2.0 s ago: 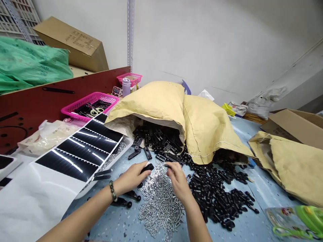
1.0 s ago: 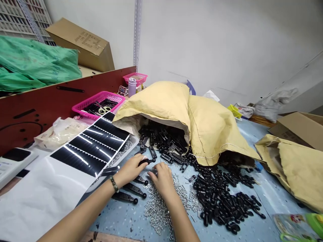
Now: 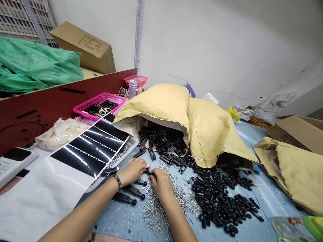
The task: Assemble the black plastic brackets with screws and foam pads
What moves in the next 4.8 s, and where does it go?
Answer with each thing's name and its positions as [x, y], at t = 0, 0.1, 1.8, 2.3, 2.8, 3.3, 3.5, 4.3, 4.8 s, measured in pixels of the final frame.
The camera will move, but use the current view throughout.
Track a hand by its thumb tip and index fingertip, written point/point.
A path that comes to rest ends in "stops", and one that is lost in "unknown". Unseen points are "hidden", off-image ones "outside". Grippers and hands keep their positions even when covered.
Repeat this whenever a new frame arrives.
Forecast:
black plastic bracket: hidden hidden hidden hidden [150, 157] [147, 164] [147, 165] [151, 166] [148, 173]

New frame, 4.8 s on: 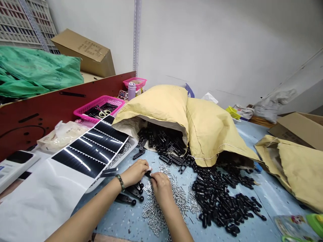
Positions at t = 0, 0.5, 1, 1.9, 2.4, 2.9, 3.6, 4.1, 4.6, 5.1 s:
black plastic bracket: [148, 173] [146, 171] [134, 177] [135, 177] [135, 177] [135, 177] [135, 177] [135, 177] [138, 180] [139, 181]
black plastic bracket: [125, 199] [125, 199] [126, 199] [131, 202] [134, 204] stops
left hand: [148, 170]/[150, 175] [143, 168]/[149, 170] [127, 199]/[129, 177] [163, 175]/[167, 173] unknown
right hand: [153, 180]/[149, 177] [151, 174]/[147, 169] [140, 181]/[134, 176] [178, 183]/[176, 179] [181, 201]/[182, 191] [184, 197]/[180, 192] [193, 193]/[188, 190] [191, 194]/[188, 192] [147, 179]/[145, 180] [144, 181]/[141, 184]

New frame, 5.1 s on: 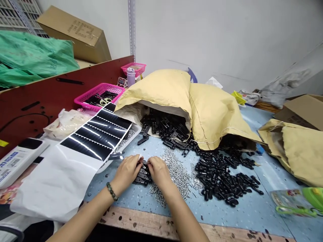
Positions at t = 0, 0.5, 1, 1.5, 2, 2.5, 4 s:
left hand: [141, 163]/[142, 163] [148, 160]/[150, 160] [160, 157]/[160, 162] [138, 165]/[140, 165] [137, 179]/[140, 184] [137, 180]/[141, 184] [141, 182]/[142, 158]
right hand: [149, 163]/[147, 165] [178, 163]/[176, 161] [178, 171]/[174, 168] [167, 171]/[166, 169] [146, 170]/[140, 169] [168, 168]/[164, 166] [151, 175]/[147, 177]

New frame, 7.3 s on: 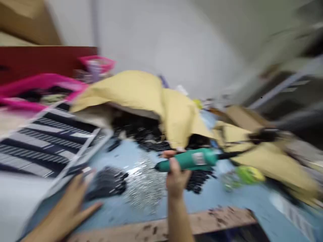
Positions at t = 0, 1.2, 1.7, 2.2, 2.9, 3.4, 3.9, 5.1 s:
green electric screwdriver: [189, 160] hidden [146, 158] [144, 159] [159, 167] [158, 166] [158, 170] [143, 175]
left hand: [108, 192]/[104, 167] [110, 204]/[111, 174] stops

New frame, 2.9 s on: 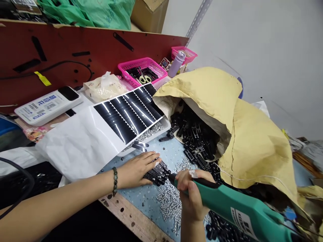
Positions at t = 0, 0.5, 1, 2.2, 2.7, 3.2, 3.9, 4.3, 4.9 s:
green electric screwdriver: [231, 208] [230, 204] [231, 211] [207, 199] hidden hidden hidden hidden outside
left hand: [152, 184]/[162, 159] [153, 184]/[162, 160] [153, 184]/[162, 160] [151, 183]/[162, 161] [150, 183]/[161, 160] [134, 171]/[144, 161] [130, 182]/[141, 178] [130, 183]/[141, 179] [131, 182]/[146, 176]
right hand: [189, 178]/[190, 176] [189, 177]/[189, 176] [186, 180]/[188, 179] [169, 180]/[168, 180] unknown

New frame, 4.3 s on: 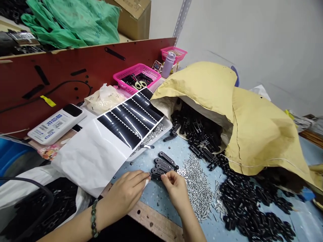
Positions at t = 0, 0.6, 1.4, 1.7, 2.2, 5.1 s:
left hand: [142, 185]/[152, 180] [143, 184]/[156, 177] [151, 183]/[160, 173] [152, 182]/[161, 173] [156, 183]/[163, 173] [103, 121]/[117, 128]
right hand: [162, 174]/[165, 182] [160, 167]/[169, 165] [169, 174]/[166, 174] [169, 173]/[166, 174] [168, 173]/[167, 173] [105, 137]/[100, 129]

